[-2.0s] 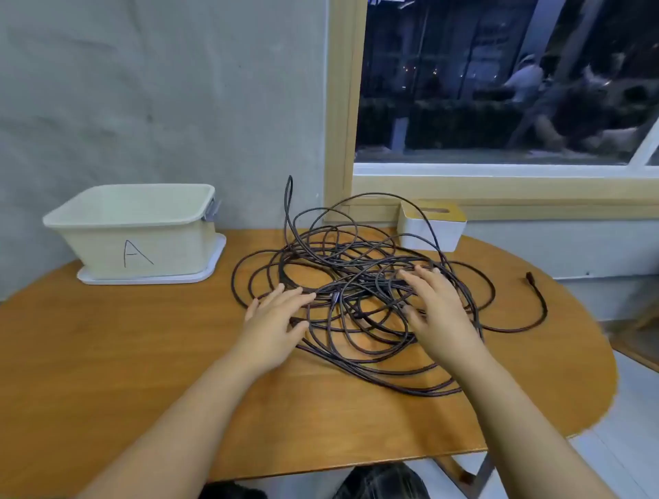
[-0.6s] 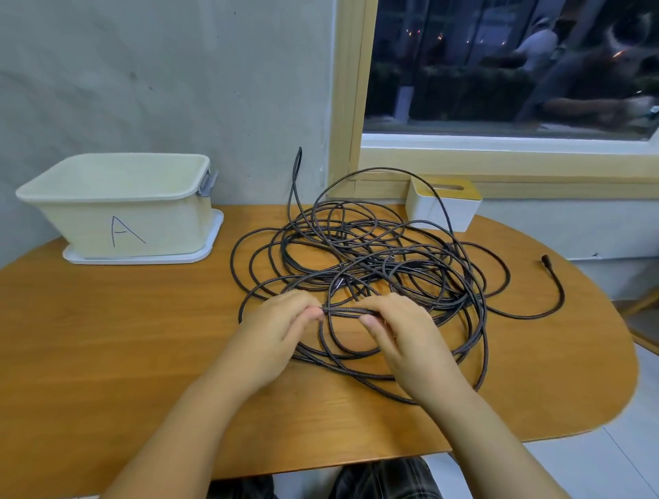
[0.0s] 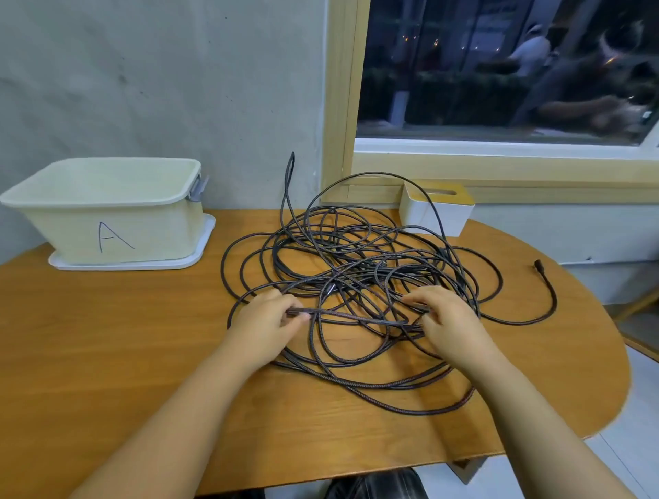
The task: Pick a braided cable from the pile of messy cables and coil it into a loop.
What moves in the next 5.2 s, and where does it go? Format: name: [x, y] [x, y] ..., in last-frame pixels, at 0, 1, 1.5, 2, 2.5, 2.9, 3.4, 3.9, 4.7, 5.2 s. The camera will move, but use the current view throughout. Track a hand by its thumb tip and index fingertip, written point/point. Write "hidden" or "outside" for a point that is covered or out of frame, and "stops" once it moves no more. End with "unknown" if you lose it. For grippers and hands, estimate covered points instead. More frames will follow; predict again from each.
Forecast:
dark braided cable: [355, 319] hidden hidden hidden hidden hidden hidden hidden [301, 270] [302, 299]
tangled pile of black cables: [358, 283] [352, 288] [354, 294] [347, 292] [312, 278] [320, 288] [330, 299] [323, 303] [331, 303] [331, 296]
left hand: [309, 310]/[307, 310] [315, 275]/[314, 279] [328, 322]/[315, 311] [295, 296]/[298, 273] [171, 194]/[187, 148] [223, 236]/[230, 220] [229, 252]/[243, 243] [221, 252]/[222, 264] [236, 334]/[228, 316] [224, 312]/[217, 322]
right hand: [423, 310]/[400, 292] [390, 261]/[390, 224] [392, 269]/[393, 260] [386, 264]/[364, 244] [351, 206]/[331, 155] [375, 241]/[355, 196] [268, 286]/[255, 273] [315, 289]/[309, 272] [334, 280]/[315, 259] [314, 338]/[309, 323]

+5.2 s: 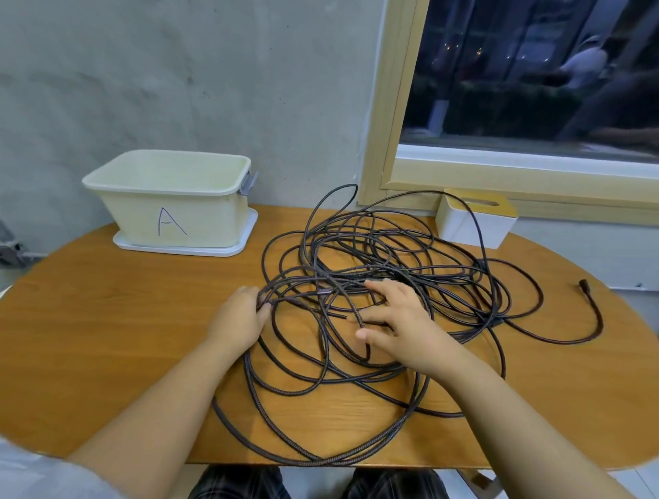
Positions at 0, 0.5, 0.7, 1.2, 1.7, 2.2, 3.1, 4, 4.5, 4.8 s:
dark braided cable: [345, 293] [364, 242] [365, 238] [355, 251] [378, 219] [371, 222] [371, 171] [375, 230] [360, 235] [354, 242]
tangled pile of black cables: [371, 293] [365, 290] [365, 289] [366, 293] [360, 293] [367, 300] [374, 293] [374, 293] [374, 293] [385, 280]
left hand: [269, 299]/[261, 308] [255, 223]/[269, 199] [258, 225]/[271, 199] [275, 241]/[267, 209] [202, 217]/[206, 216] [319, 263]/[317, 214] [283, 188]/[312, 194] [306, 233]/[320, 221] [332, 236]/[331, 208] [351, 223]/[333, 190]
right hand: [355, 331]/[350, 317] [374, 280]/[390, 239] [375, 265]/[370, 231] [385, 248]/[368, 238] [423, 243]/[421, 239] [427, 242]/[412, 220] [447, 282]/[423, 265] [434, 249]/[419, 239] [406, 254]/[398, 267] [361, 277]/[357, 276]

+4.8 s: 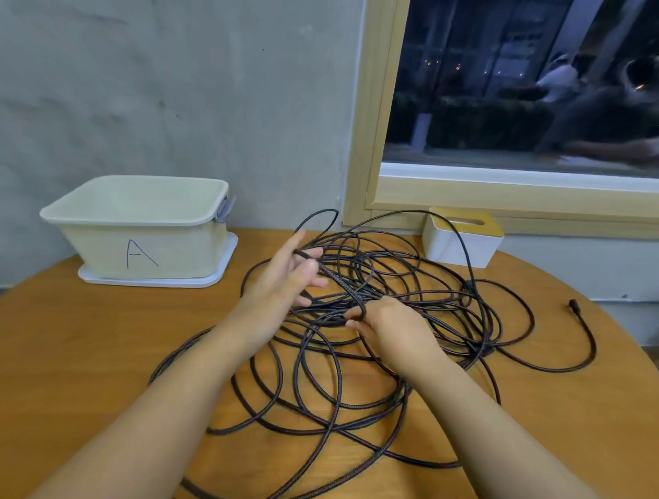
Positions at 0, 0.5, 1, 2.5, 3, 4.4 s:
dark braided cable: [335, 278] [282, 188] [267, 163] [360, 280] [383, 232] [346, 347]
tangled pile of black cables: [371, 314] [361, 310] [361, 310] [361, 345] [349, 336] [365, 368]
left hand: [327, 265]/[309, 225] [280, 232]/[317, 195] [251, 204]/[292, 156] [285, 336]/[307, 339] [329, 426]/[312, 336] [299, 345]/[312, 346]
right hand: [345, 313]/[340, 310] [376, 326]/[378, 290] [372, 310]/[352, 298] [400, 312]/[392, 307] [407, 302]/[406, 264] [396, 342]/[379, 334]

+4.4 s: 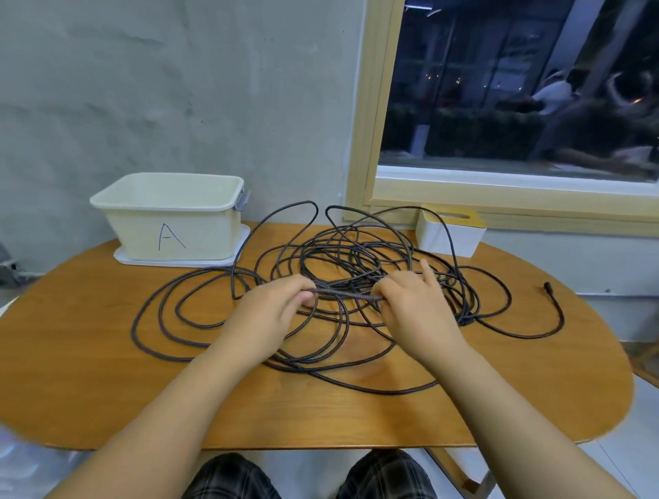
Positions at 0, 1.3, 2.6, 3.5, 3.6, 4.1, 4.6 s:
dark braided cable: [345, 294] [336, 333] [340, 240] [320, 253] [319, 262] [294, 289] [291, 306]
left hand: [309, 288]/[319, 291] [328, 321]/[317, 334] [237, 292]/[270, 262] [278, 266]/[306, 248] [273, 271]/[303, 256] [277, 291]/[290, 265] [303, 342]/[319, 334]
right hand: [384, 293]/[371, 288] [351, 322]/[356, 345] [361, 237]/[364, 241] [344, 311]/[349, 265] [348, 288]/[360, 245] [276, 351]/[295, 336] [275, 365]/[292, 350]

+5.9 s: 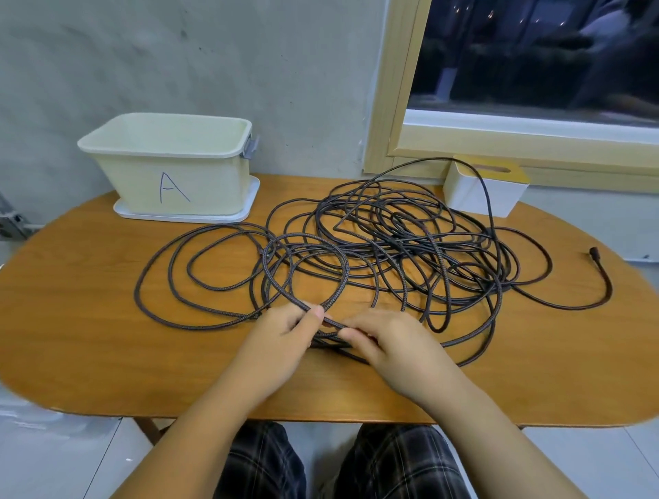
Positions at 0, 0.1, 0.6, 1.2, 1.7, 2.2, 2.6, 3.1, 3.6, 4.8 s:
dark braided cable: [306, 280] [304, 277] [305, 273] [319, 302] [320, 299] [317, 325] [331, 308] [327, 313] [335, 311] [342, 307]
left hand: [322, 304]/[307, 345] [311, 301]/[311, 347] [326, 290]/[343, 319] [300, 311]/[298, 332] [303, 280]/[297, 321] [335, 336]/[308, 287] [342, 304]/[349, 307] [275, 262]/[292, 285] [286, 283]/[291, 262] [295, 285]/[303, 277]
right hand: [337, 327]/[337, 332] [339, 336]/[338, 340] [352, 339]/[340, 339] [368, 364]/[367, 353] [344, 360]/[334, 312] [342, 323]/[325, 315] [346, 306]/[324, 299] [361, 328]/[348, 321] [381, 293]/[364, 275] [392, 283]/[371, 290]

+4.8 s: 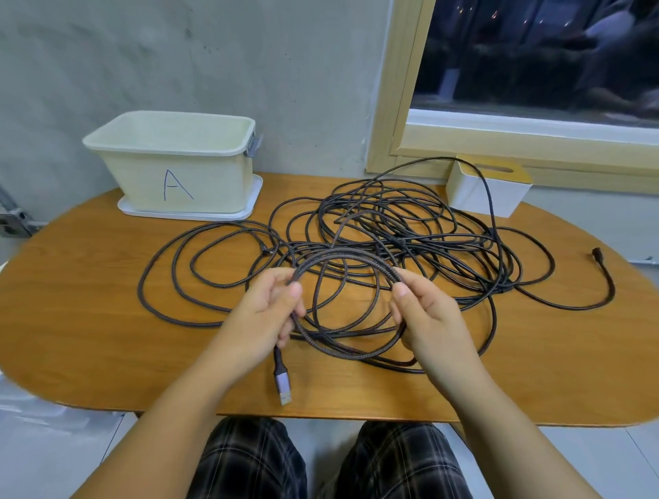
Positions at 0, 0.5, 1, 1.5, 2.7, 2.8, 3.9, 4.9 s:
dark braided cable: [345, 305] [347, 298] [349, 297] [347, 288] [340, 314] [330, 327] [309, 354] [323, 317]
left hand: [298, 282]/[306, 275] [270, 268]/[284, 277] [278, 277]/[288, 283] [318, 299]/[315, 270] [323, 308]/[314, 252] [328, 283]/[334, 255] [313, 299]/[342, 286] [278, 277]/[300, 272]
right hand: [395, 281]/[374, 288] [405, 284]/[393, 307] [406, 282]/[391, 302] [398, 280]/[377, 280] [377, 290]/[359, 289] [362, 297]/[341, 286] [353, 315]/[325, 305] [363, 289]/[352, 280]

